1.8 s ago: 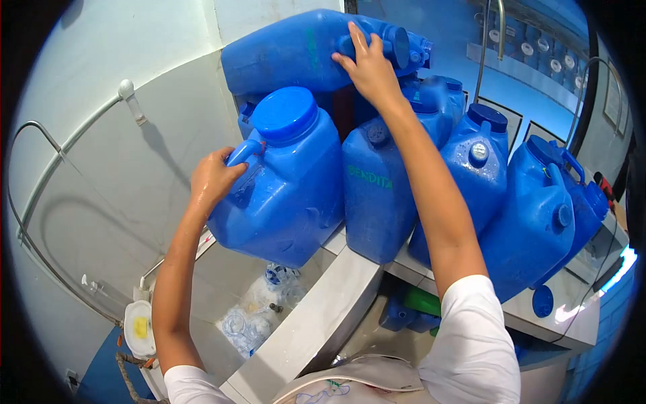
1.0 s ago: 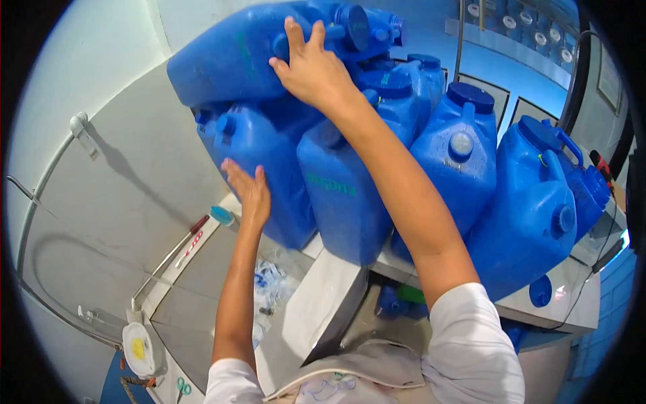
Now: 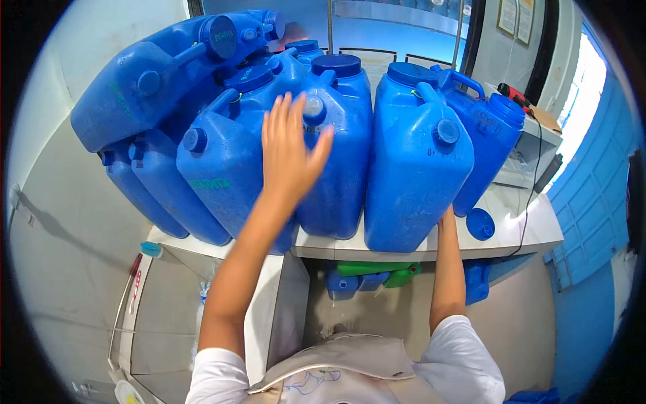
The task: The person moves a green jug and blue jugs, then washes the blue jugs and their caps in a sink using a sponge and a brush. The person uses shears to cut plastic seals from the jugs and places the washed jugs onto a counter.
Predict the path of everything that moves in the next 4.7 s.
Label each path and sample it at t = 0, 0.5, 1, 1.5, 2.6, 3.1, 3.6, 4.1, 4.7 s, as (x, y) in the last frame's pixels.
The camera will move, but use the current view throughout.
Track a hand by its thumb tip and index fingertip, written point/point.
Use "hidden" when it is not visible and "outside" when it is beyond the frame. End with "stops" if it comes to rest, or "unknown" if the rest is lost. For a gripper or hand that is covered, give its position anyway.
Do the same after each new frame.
blue jug with white spout cap: (333, 151) (323, 159) (334, 163) (307, 218) stops
blue jug with black lettering: (416, 162) (411, 159) (413, 162) (465, 305) (135, 333) (81, 243) (122, 34) (144, 15) hidden
left hand: (333, 133)/(300, 95) (331, 99)/(319, 81) (341, 139)/(326, 96) (325, 297)/(336, 289) (161, 403)/(160, 374) (93, 358)/(96, 325) (148, 307)/(150, 293) (159, 380)/(159, 372) unknown
right hand: (441, 167)/(427, 167) (439, 177)/(428, 175) (423, 101)/(429, 84) (601, 251)/(575, 196) unknown

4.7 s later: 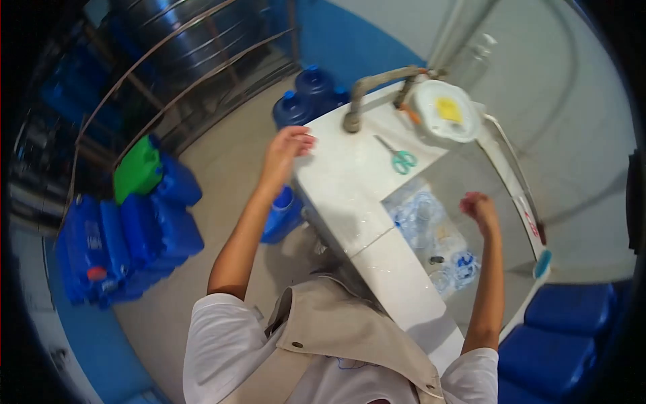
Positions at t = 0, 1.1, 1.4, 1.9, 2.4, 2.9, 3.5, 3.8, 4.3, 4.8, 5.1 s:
blue wide-mouth jug: (283, 215) (233, 205) (157, 194) (557, 239) (494, 291) (484, 306) (483, 306) (482, 297) stops
small red cap: hidden hidden hidden hidden (492, 254) (479, 282) (476, 292) (479, 291) (485, 293) (511, 188) (500, 196)
large round blue lid: (283, 197) (236, 172) (187, 141) (618, 187) (519, 321) (502, 347) (495, 346) (489, 342) hidden hidden hidden
small clear plastic seal: hidden hidden hidden hidden (491, 251) (486, 271) (479, 295) (483, 294) hidden hidden hidden
large printed plastic seal ring: hidden (227, 184) (165, 187) hidden (533, 336) (502, 339) (490, 338) hidden hidden hidden hidden
left hand: (299, 132)/(308, 128) (212, 197)/(208, 191) (106, 166)/(106, 143) unknown
right hand: (476, 190)/(468, 193) (385, 197)/(388, 212) (392, 206)/(390, 211) (536, 270)/(530, 263) (532, 298)/(529, 293) (499, 321)/(503, 315) (527, 284)/(525, 276) (535, 209)/(529, 208) (529, 185)/(526, 186) (534, 180)/(531, 180) (522, 176)/(519, 178)

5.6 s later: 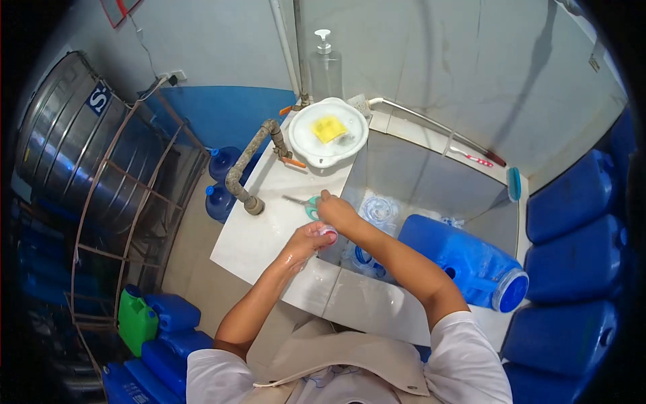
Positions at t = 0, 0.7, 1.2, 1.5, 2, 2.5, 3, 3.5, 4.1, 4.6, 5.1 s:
blue wide-mouth jug: (459, 261) (459, 261) (459, 261) (459, 261) (459, 261) (459, 261) (459, 261) (459, 261) (459, 261) (391, 246) (391, 247)
small red cap: (328, 234) (383, 209) (388, 221) (394, 215) (404, 205) (415, 194) (425, 191) (436, 189) (310, 211) (315, 208) (315, 208)
large round blue lid: (513, 292) (513, 292) (513, 292) (513, 292) (513, 292) (513, 292) (513, 292) (513, 292) (513, 292) (425, 263) (425, 263)
teal-handled scissors: (309, 205) (401, 251) (405, 228) (394, 229) (394, 217) (442, 192) (431, 193) (464, 180) (538, 258) (502, 250) (489, 240)
small clear plastic seal: (331, 232) (383, 207) hidden hidden hidden (420, 194) (433, 195) (445, 196) (527, 264) (493, 257) hidden
large printed plastic seal ring: (500, 290) (500, 290) (500, 290) (500, 290) (500, 290) (500, 290) (500, 290) (500, 290) (500, 290) (440, 275) (442, 271)
left hand: (336, 235)/(332, 231) (388, 218)/(391, 209) (396, 234)/(399, 226) (396, 232)/(397, 223) (399, 214)/(398, 205) (418, 202)/(419, 189) (426, 198)/(428, 190) (444, 200)/(440, 190) (309, 200)/(306, 189) (433, 248)/(437, 235) (437, 255)/(433, 233)
right hand: (322, 213)/(323, 209) (404, 243)/(394, 264) (404, 236)/(414, 224) (402, 237)/(407, 225) (407, 224)/(410, 212) (433, 197)/(444, 188) (441, 203)/(448, 194) (462, 188)/(468, 184) (533, 265)/(535, 266) (500, 257)/(507, 254) (478, 245)/(487, 239)

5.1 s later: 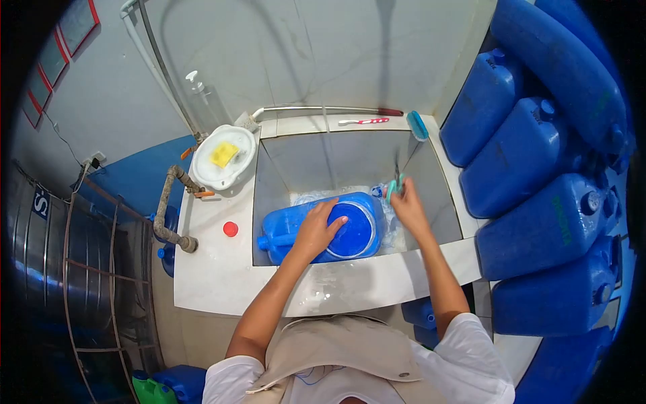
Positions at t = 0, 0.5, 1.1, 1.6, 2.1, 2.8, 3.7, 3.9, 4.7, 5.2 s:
large round blue lid: (349, 230) (335, 208) (312, 200) (316, 193) (315, 175) (258, 167) (266, 170) (301, 156) (282, 153) (303, 157)
teal-handled scissors: (396, 182) (371, 173) (344, 209) (350, 190) (323, 158) (344, 166) (295, 121) stops
yellow sponge: (223, 154) (223, 154) (223, 154) (223, 154) (223, 154) (223, 154) (273, 154) (273, 160) (293, 139) (278, 152)
large printed plastic seal ring: (369, 230) (338, 235) (296, 178) (309, 175) (311, 161) hidden hidden hidden hidden hidden
left hand: (345, 217)/(334, 200) (317, 192)/(313, 194) (308, 189)/(296, 179) (314, 190)/(301, 175) (322, 172)/(309, 158) (246, 165)/(245, 162) (251, 166)/(256, 161) (267, 157)/(279, 151) (267, 148)/(272, 142) (277, 157)/(279, 154)
right hand: (388, 192)/(395, 183) (361, 168)/(355, 171) (350, 200)/(347, 228) (345, 190)/(349, 203) (341, 157)/(339, 146) (343, 163)/(348, 153) (267, 155)/(266, 141) (275, 158)/(272, 144) (296, 140)/(297, 132) (284, 149)/(283, 140)

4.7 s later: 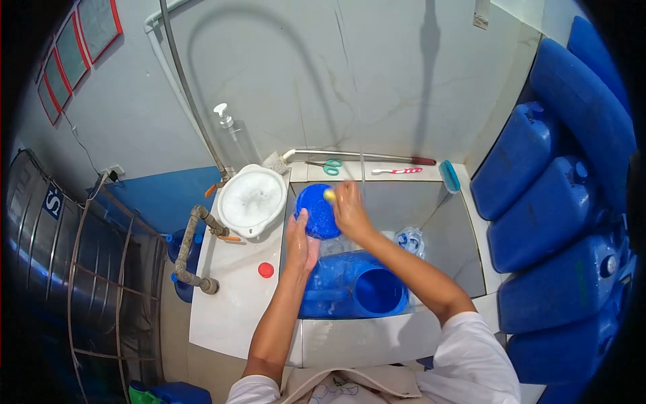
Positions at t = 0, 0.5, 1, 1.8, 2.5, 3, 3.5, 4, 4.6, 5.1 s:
blue wide-mouth jug: (351, 286) (351, 286) (351, 286) (351, 286) (347, 286) (360, 260) (366, 251) (369, 252) (356, 260) (347, 256)
large round blue lid: (319, 211) (341, 218) (315, 239) (238, 281) (247, 275) stops
yellow sponge: (330, 195) (314, 209) (297, 217) (266, 253) (378, 238) (378, 203) (393, 186) (369, 208) (351, 191) (336, 261)
left hand: (304, 207)/(309, 199) (315, 218)/(316, 213) (317, 238)/(309, 220) (218, 284)/(221, 274) (336, 297)/(323, 286) (357, 252)/(340, 243) (357, 216)/(341, 221) (362, 211)/(348, 221) (331, 224)/(324, 239) (310, 244)/(300, 254)
right hand: (334, 198)/(335, 188) (322, 208)/(321, 199) (307, 217)/(305, 209) (260, 233)/(258, 236) (364, 260)/(368, 257) (377, 199)/(382, 200) (391, 191)/(396, 180) (372, 214)/(370, 206) (349, 197)/(351, 186) (343, 268)/(338, 262)

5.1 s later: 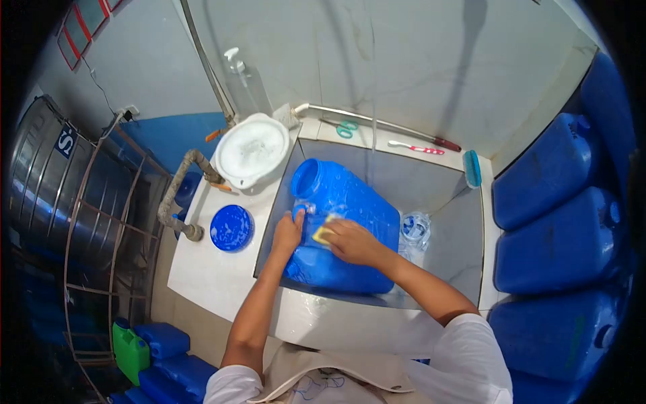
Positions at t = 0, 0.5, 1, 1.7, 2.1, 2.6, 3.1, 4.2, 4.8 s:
blue wide-mouth jug: (343, 227) (344, 223) (341, 225) (344, 229) (345, 227) (347, 232) (359, 246) (409, 226) (398, 232)
yellow sponge: (325, 232) (289, 244) (364, 245) (358, 192) (340, 224) (369, 197) (383, 207) hidden (437, 184)
left hand: (302, 207)/(292, 216) (301, 200)/(291, 208) (301, 201)/(294, 213) (301, 199)/(295, 212) (301, 198)/(295, 211) (304, 209)/(295, 210) (317, 243)/(308, 238) (430, 206)/(426, 178) (413, 217)/(410, 188)
right hand: (329, 242)/(326, 234) (294, 265)/(287, 253) (364, 245)/(363, 240) (357, 195)/(357, 188) (339, 237)/(341, 215) (352, 211)/(367, 188) (394, 211)/(392, 197) (445, 209)/(433, 204) (438, 181)/(437, 180)

